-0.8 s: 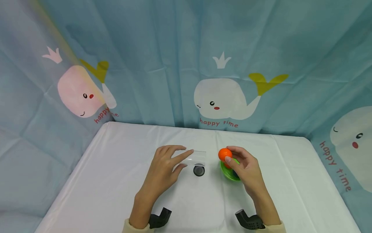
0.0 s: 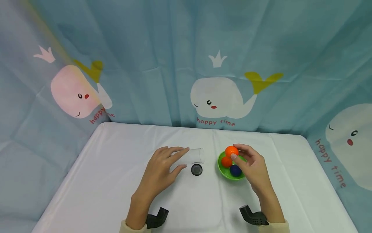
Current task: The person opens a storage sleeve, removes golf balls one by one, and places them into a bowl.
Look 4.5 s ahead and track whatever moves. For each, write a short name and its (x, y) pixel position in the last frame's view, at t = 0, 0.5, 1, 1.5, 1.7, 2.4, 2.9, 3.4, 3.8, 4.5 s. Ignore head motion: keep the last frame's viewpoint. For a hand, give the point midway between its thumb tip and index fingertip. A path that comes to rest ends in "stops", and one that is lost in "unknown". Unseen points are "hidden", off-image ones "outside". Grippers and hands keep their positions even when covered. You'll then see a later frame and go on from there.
clear plastic storage sleeve: (186, 156) (186, 157) (185, 158) (183, 158) (184, 158) (183, 160) (178, 161) stops
orange golf ball: (231, 153) (234, 154) (237, 155) (239, 155) (238, 156) (238, 157) (234, 161) stops
right hand: (230, 152) (231, 153) (234, 154) (235, 155) (235, 156) (234, 156) (242, 152) (242, 152) (242, 151) (238, 152)

